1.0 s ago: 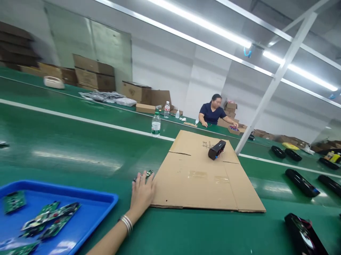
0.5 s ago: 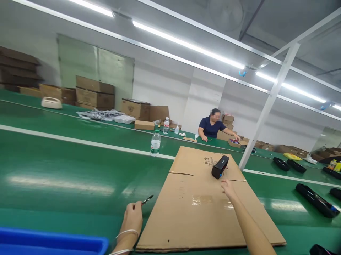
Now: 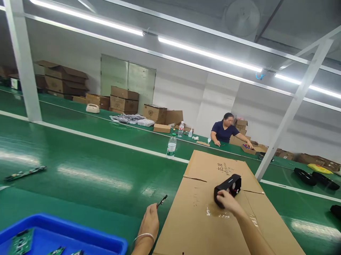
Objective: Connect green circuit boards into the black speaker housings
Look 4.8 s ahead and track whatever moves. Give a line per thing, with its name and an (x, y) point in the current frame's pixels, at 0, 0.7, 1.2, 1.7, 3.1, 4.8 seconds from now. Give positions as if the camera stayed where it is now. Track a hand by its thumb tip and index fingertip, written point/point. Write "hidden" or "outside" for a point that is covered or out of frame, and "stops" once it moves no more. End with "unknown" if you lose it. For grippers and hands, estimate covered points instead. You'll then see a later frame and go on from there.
small green circuit board: (162, 200) (153, 200) outside outside outside outside
black speaker housing: (228, 190) (206, 208) outside outside stops
left hand: (151, 211)/(160, 206) (158, 201)/(155, 198) outside outside outside outside
right hand: (217, 194)/(217, 192) (219, 215)/(213, 214) outside outside outside outside

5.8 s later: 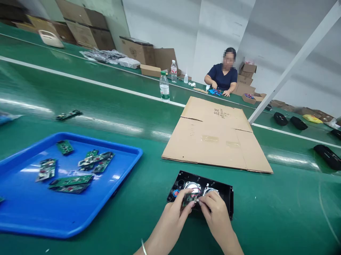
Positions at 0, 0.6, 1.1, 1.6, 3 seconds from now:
left hand: (194, 201)/(196, 193) (194, 198)/(204, 193) (193, 198)/(201, 193) (190, 196)/(194, 189) (192, 195)/(198, 199)
right hand: (202, 200)/(196, 202) (202, 198)/(199, 191) (200, 199)/(197, 193) (204, 188)/(198, 190) (201, 194)/(200, 187)

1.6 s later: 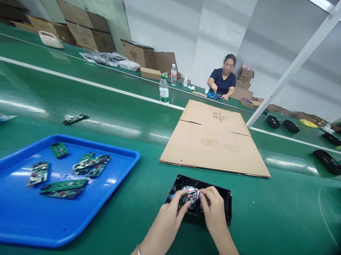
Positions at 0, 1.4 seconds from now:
left hand: (188, 201)/(193, 194) (190, 200)/(196, 204)
right hand: (202, 193)/(196, 195) (200, 199)/(198, 192)

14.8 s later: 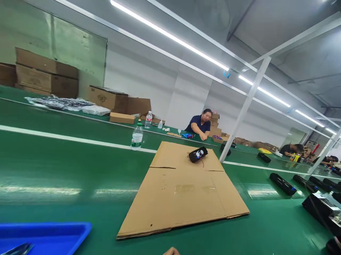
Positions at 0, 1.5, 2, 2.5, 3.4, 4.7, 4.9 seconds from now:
small green circuit board: hidden hidden (164, 228) outside outside outside outside
black speaker housing: (198, 154) (195, 184) (197, 198) (190, 238) outside stops

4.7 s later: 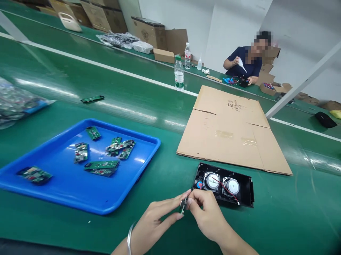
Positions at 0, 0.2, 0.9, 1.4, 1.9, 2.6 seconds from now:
small green circuit board: (185, 203) (181, 201) (216, 182) (218, 181) (220, 181) (221, 186)
left hand: (182, 213)/(192, 197) (183, 206)/(185, 193) (223, 189)/(220, 178) (223, 185)/(221, 176) (223, 185)/(225, 177) (220, 188)/(228, 185)
right hand: (185, 199)/(191, 213) (203, 190)/(195, 190) (228, 188)/(226, 191) (227, 188)/(222, 192) (226, 188)/(221, 192) (224, 188)/(220, 185)

